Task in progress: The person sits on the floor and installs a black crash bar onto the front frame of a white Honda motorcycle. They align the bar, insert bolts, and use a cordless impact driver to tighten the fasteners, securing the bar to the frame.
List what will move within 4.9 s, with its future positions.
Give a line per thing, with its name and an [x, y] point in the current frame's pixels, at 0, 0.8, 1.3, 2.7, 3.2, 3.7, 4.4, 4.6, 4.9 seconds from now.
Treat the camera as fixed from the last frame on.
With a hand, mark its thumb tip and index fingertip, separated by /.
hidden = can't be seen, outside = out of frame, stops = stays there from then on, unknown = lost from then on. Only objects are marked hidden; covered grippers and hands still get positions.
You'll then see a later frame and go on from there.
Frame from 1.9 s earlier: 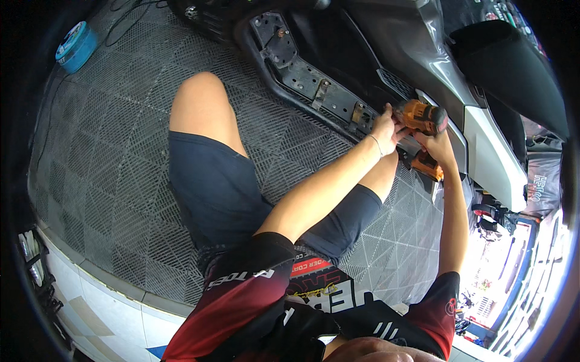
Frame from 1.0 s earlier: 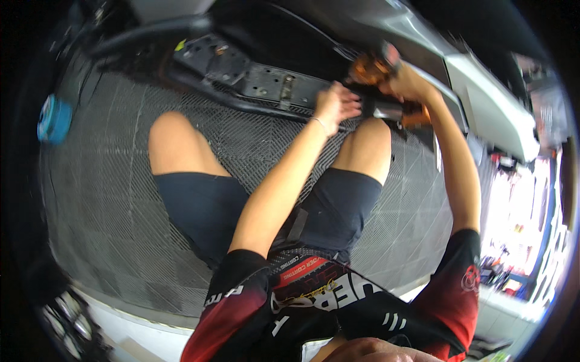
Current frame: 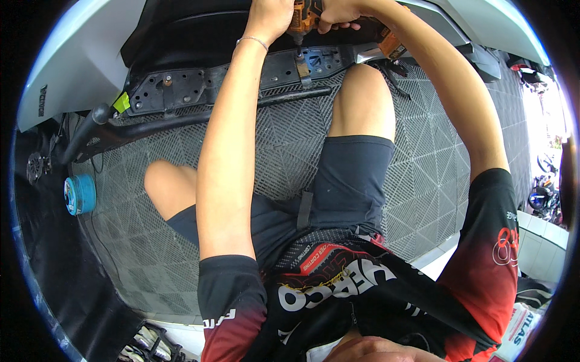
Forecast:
orange cordless impact driver: [308, 12] [310, 16] [306, 20] [308, 20] [281, 2] [234, 27] [237, 20] stops
left hand: outside outside outside [278, 0]/[305, 7] [234, 13]/[286, 14] [201, 37]/[245, 28] [204, 23]/[221, 21] [218, 6]/[229, 24] [219, 13]/[221, 15]
right hand: [335, 30]/[335, 22] [341, 34]/[341, 25] [342, 43]/[344, 33] [336, 40]/[340, 30] [307, 30]/[312, 19] [269, 46]/[273, 35] [269, 40]/[270, 35] stops

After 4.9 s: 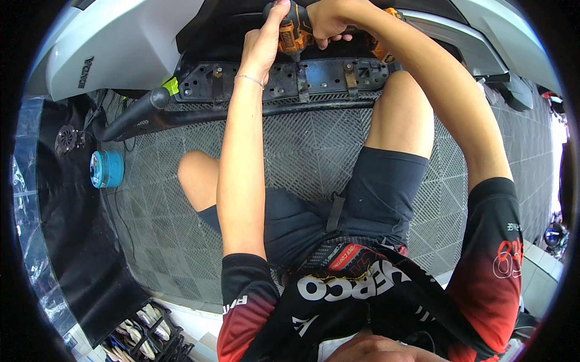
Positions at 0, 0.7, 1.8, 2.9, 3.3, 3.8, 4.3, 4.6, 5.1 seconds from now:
orange cordless impact driver: [295, 25] [293, 28] [306, 11] [293, 11] [303, 14] [303, 14] [301, 16] [304, 17] [307, 23]
left hand: [276, 13]/[275, 15] [278, 15]/[280, 15] [330, 10]/[280, 23] [274, 96]/[256, 94] [207, 123]/[177, 124] [201, 97]/[159, 113] stops
right hand: [319, 45]/[322, 40] [318, 48]/[323, 43] [304, 49]/[297, 28] [293, 39]/[297, 33] [299, 41]/[307, 38] [299, 41]/[304, 37] [296, 44]/[302, 40] [298, 46]/[300, 40] [296, 52]/[305, 51]

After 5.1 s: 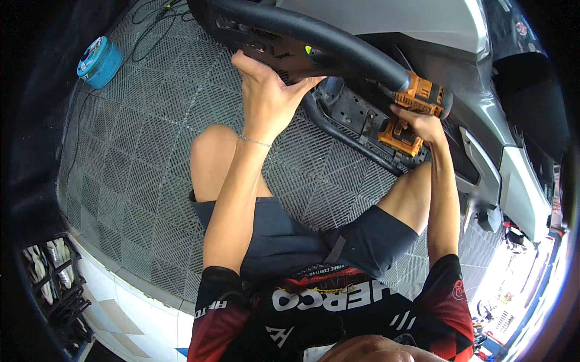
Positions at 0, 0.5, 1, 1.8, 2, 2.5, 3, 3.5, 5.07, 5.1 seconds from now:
orange cordless impact driver: [422, 100] [408, 94] [405, 91] [287, 177] [281, 167] [290, 186] [284, 181] stops
black crash bar with gold lamp: [288, 49] [285, 41] [282, 44] [285, 38] [283, 32] [275, 48] [253, 48] [234, 40] [296, 32] [299, 34]
left hand: [320, 77]/[260, 52] [316, 70]/[256, 48] [311, 70]/[258, 47] [293, 72]/[277, 46] [291, 65]/[278, 50] [277, 69]/[266, 50] [221, 53]/[235, 39] [174, 18]/outside [342, 93]/[352, 60] [341, 96]/[352, 62]
right hand: [393, 107]/[398, 111] [388, 108]/[389, 96] [386, 108]/[387, 104] [297, 189]/[287, 169] [277, 181]/[277, 159] [284, 199]/[290, 183] [348, 184]/[351, 165] [344, 199]/[343, 191] [357, 190]/[358, 195] [367, 193]/[365, 195]

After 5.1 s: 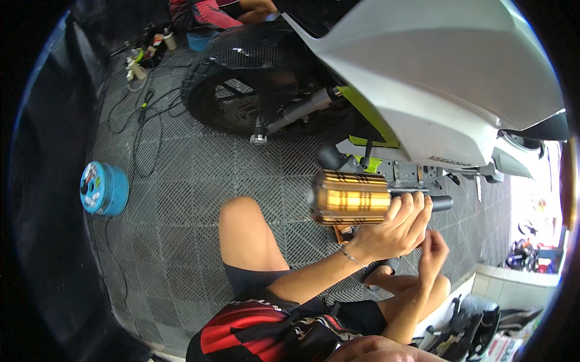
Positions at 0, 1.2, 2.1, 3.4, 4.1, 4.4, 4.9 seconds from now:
black crash bar with gold lamp: [401, 196] [394, 200] [418, 217] [407, 244] [380, 198] [391, 199] [381, 198]
blue round plastic stool: [104, 188] [104, 188] [106, 187] [168, 211] hidden hidden hidden
left hand: [423, 221]/[424, 198] [291, 174]/[292, 163] [115, 195]/[99, 192] [160, 194]/[157, 197] [166, 201]/[165, 201] [164, 179]/[167, 181] [252, 58]/[268, 55]
right hand: [424, 234]/[422, 234] [419, 193]/[410, 197] [451, 214]/[459, 207] [441, 237]/[436, 243] [418, 199]/[425, 183] [424, 201]/[434, 183] [403, 168]/[396, 202]

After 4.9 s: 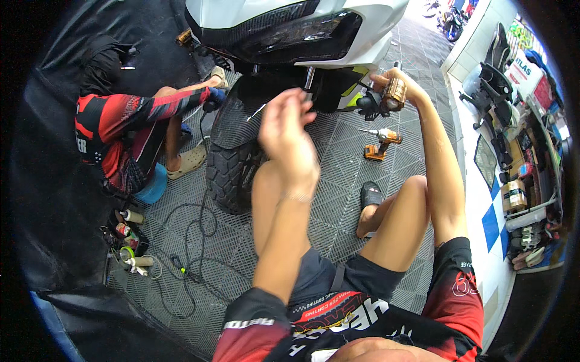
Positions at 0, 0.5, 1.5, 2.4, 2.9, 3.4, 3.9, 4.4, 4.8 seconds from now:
left hand: [284, 106]/[287, 98] [321, 85]/[324, 89] [331, 87]/[334, 85] [339, 86]/[338, 84] [339, 85]/[342, 86] [330, 83]/[332, 80] [343, 85]/[348, 82] stops
right hand: [366, 78]/[381, 93] [357, 91]/[357, 91] [358, 93]/[359, 93] [360, 92]/[360, 93] [359, 92]/[361, 93] [361, 89]/[360, 88] [366, 95]/[360, 92] stops

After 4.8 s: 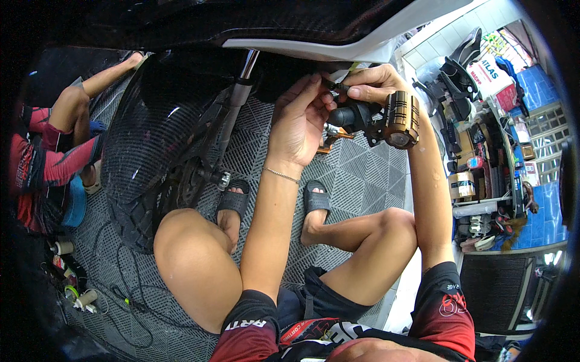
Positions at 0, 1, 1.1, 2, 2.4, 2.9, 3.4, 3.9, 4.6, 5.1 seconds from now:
left hand: [315, 79]/[324, 77] [309, 82]/[311, 74] [308, 81]/[310, 74] [311, 74]/[307, 68] [314, 73]/[311, 67] [316, 76]/[316, 74] [313, 81]/[314, 72] [318, 82]/[317, 72] [323, 78]/[324, 74] [324, 82]/[327, 81]
right hand: [347, 94]/[339, 88] [340, 89]/[342, 97] [339, 89]/[342, 97] [339, 85]/[341, 94] [341, 85]/[347, 98] [341, 89]/[343, 98] [340, 89]/[338, 95] [341, 89]/[337, 89] [343, 86]/[343, 89] [343, 87]/[346, 93]

